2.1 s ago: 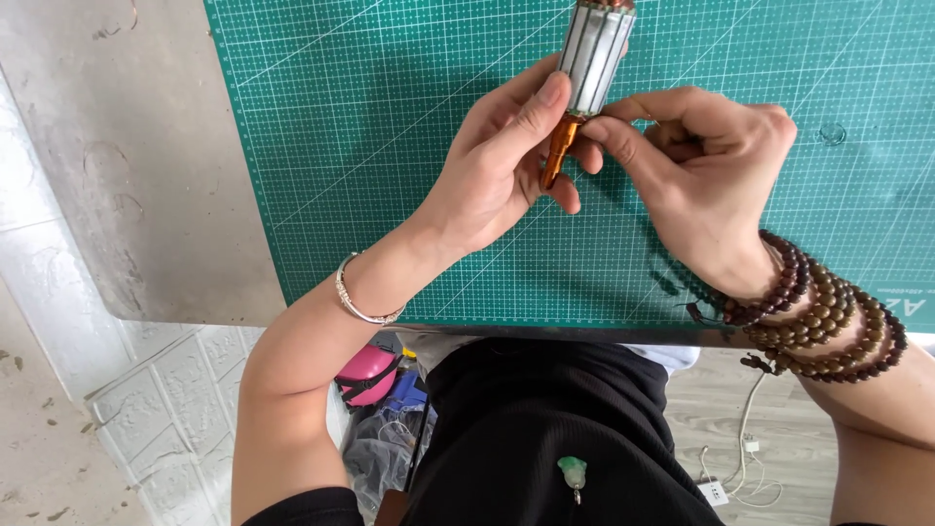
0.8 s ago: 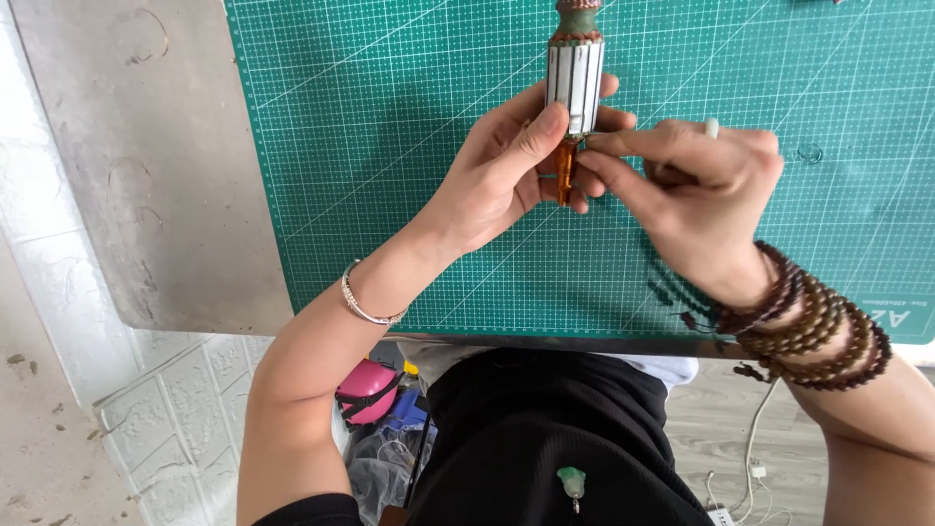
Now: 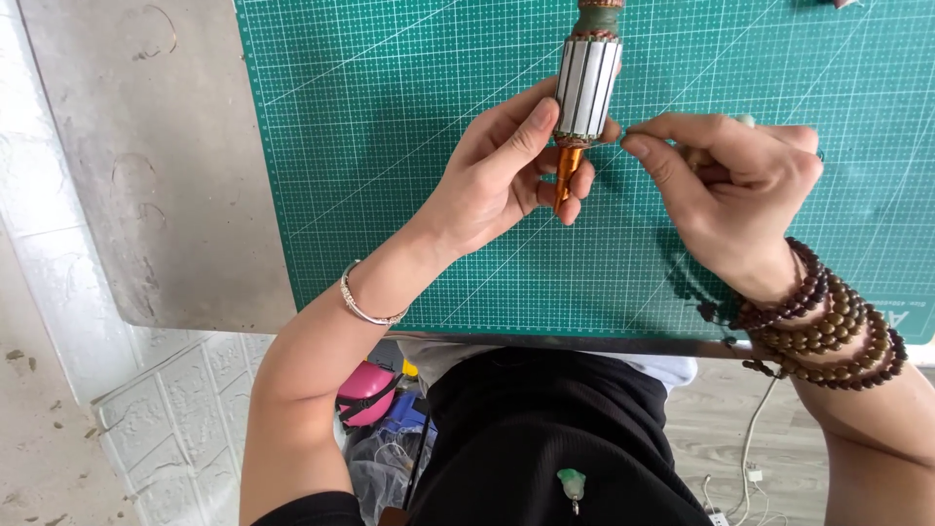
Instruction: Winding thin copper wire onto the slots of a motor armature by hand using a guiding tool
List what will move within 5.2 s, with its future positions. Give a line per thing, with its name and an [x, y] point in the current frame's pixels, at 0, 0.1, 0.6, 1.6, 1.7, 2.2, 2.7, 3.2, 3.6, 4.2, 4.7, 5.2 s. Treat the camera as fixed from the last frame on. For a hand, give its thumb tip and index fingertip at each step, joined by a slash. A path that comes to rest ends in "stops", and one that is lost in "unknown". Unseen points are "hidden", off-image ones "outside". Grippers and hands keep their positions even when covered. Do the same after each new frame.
motor armature with orange shaft: [587, 88] [586, 90] [573, 107] [583, 94] [576, 96] [580, 95] [573, 107] [587, 98] [572, 105] [572, 104] [574, 96] [578, 95]
thin copper wire: [611, 142] [611, 138] [602, 153] [602, 140] [598, 142] [598, 145] [594, 152] [601, 145] [594, 148] [594, 148] [599, 147] [608, 141]
left hand: [552, 116]/[605, 85] [551, 111]/[612, 69] [561, 137]/[614, 94] [556, 108]/[609, 68] [553, 106]/[612, 72] [563, 123]/[603, 67] [570, 133]/[609, 79] [560, 112]/[609, 88] [566, 124]/[609, 80] [565, 125]/[615, 95] [561, 111]/[608, 119] [558, 107]/[606, 82]
right hand: [629, 131]/[643, 133] [625, 134]/[642, 136] [615, 144]/[625, 145] [604, 147]/[618, 143] [600, 153]/[614, 146] [595, 153]/[611, 148] [596, 160]/[607, 151] [600, 154]/[614, 151] [593, 156]/[609, 151] [592, 147]/[609, 153] [603, 147]/[620, 153] [612, 142]/[627, 154]

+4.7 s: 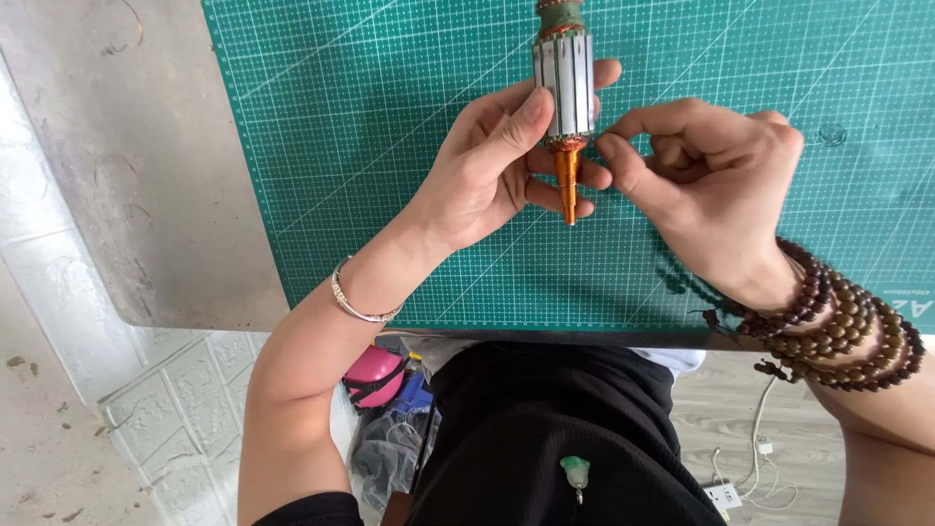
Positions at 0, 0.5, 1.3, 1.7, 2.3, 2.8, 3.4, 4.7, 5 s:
motor armature with orange shaft: [564, 85] [570, 81] [558, 98] [566, 92] [557, 107] [562, 99] [564, 101] [568, 84] [579, 91]
left hand: [547, 104]/[603, 108] [547, 97]/[601, 65] [552, 112]/[598, 93] [542, 91]/[597, 56] [555, 119]/[590, 66] [544, 95]/[596, 66] [552, 100]/[592, 55] [579, 128]/[598, 47] [569, 111]/[598, 59]
right hand: [598, 138]/[617, 143] [608, 132]/[626, 144] [603, 139]/[620, 151] [611, 130]/[621, 142] [608, 138]/[629, 155] [605, 139]/[623, 152] [596, 155]/[615, 168] [587, 153]/[601, 161] [593, 153]/[610, 169]

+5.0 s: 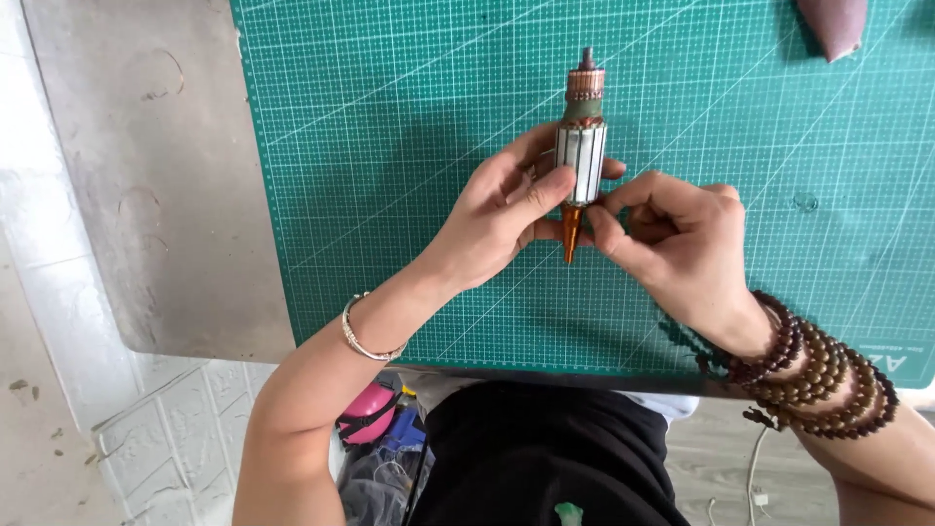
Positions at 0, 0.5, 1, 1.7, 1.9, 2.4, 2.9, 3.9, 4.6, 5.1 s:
left hand: [571, 179]/[596, 133] [570, 177]/[608, 136] [569, 179]/[597, 160] [568, 183]/[606, 137] [562, 180]/[599, 135] [550, 164]/[599, 153] [566, 184]/[602, 156] [579, 192]/[596, 171] [587, 197]/[604, 179] [577, 186]/[604, 160]

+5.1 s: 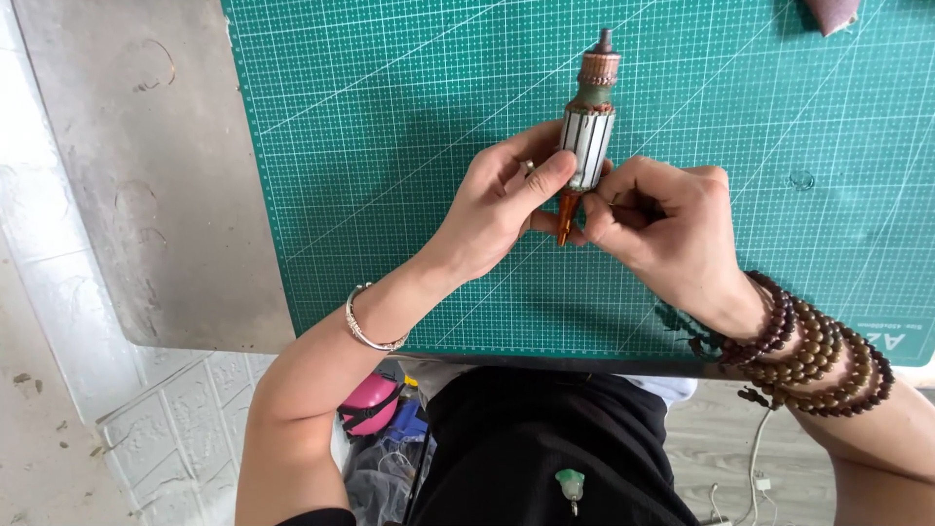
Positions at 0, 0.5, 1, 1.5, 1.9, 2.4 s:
thin copper wire: [589, 193] [587, 195] [587, 191] [592, 180] [601, 171] [602, 175]
left hand: [573, 165]/[601, 139] [572, 161]/[608, 133] [577, 171]/[605, 135] [564, 154]/[568, 63] [561, 157]/[588, 127] [582, 181]/[590, 121]
right hand: [579, 204]/[599, 217] [589, 204]/[602, 223] [591, 199]/[601, 217] [592, 186]/[605, 204] [601, 178]/[609, 198] [601, 184]/[608, 207]

